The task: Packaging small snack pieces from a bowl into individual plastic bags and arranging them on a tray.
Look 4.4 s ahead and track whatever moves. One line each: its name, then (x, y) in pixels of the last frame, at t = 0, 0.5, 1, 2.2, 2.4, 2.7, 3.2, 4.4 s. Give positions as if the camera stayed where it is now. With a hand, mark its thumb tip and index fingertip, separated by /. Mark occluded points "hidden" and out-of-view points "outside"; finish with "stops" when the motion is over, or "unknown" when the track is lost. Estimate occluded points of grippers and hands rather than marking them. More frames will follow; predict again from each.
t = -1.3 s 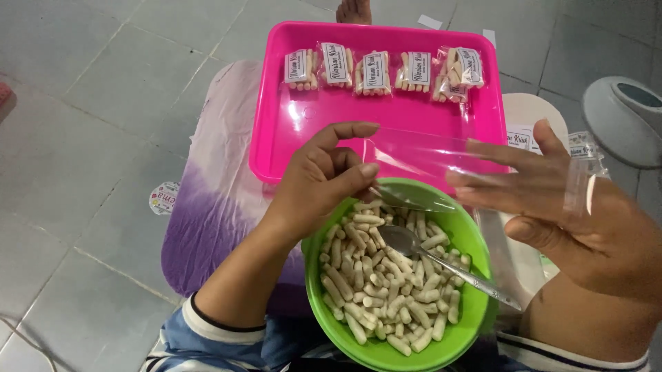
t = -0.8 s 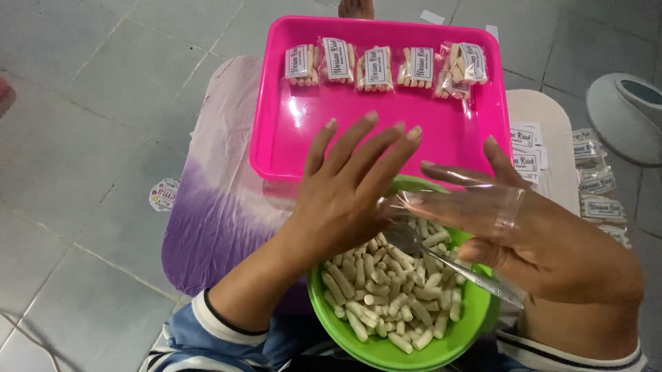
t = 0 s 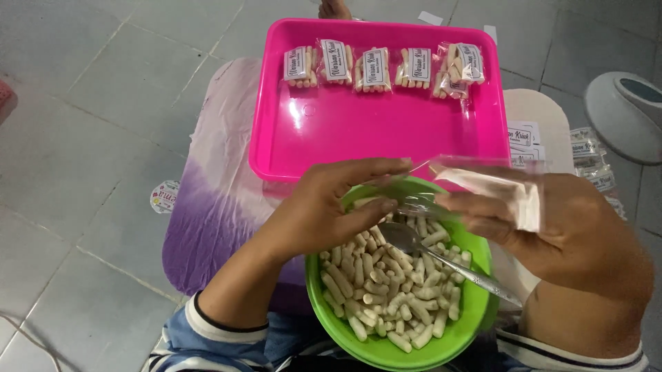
clear empty plastic bag: (455, 194) (453, 179) (449, 171) (445, 181) (445, 177) (454, 191) (434, 223) (450, 213)
left hand: (390, 211)/(408, 165) (382, 192)/(391, 169) (381, 193)/(371, 117) (380, 185)/(379, 133) (380, 187)/(380, 133) (368, 223)/(389, 140) (387, 267)/(425, 186) (406, 202)/(422, 166)
right hand: (478, 229)/(447, 198) (476, 219)/(447, 185) (497, 208)/(458, 160) (513, 211)/(465, 178) (503, 226)/(457, 191) (484, 251)/(439, 225) (453, 298)/(407, 241) (465, 257)/(415, 211)

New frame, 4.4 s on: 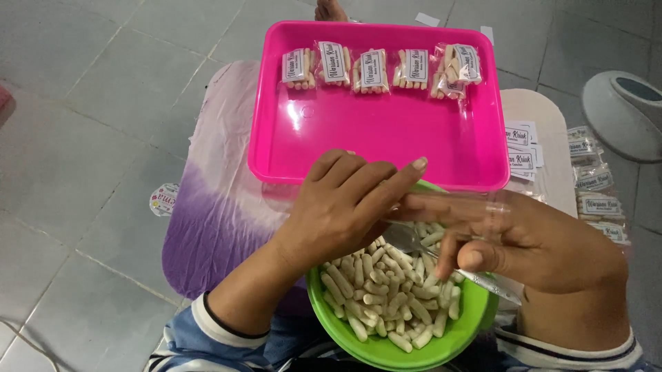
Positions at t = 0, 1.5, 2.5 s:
left hand: (402, 202)/(416, 166) (388, 211)/(418, 170) (385, 201)/(413, 162)
right hand: (460, 256)/(410, 211) (479, 288)/(425, 211) (512, 289)/(448, 216)

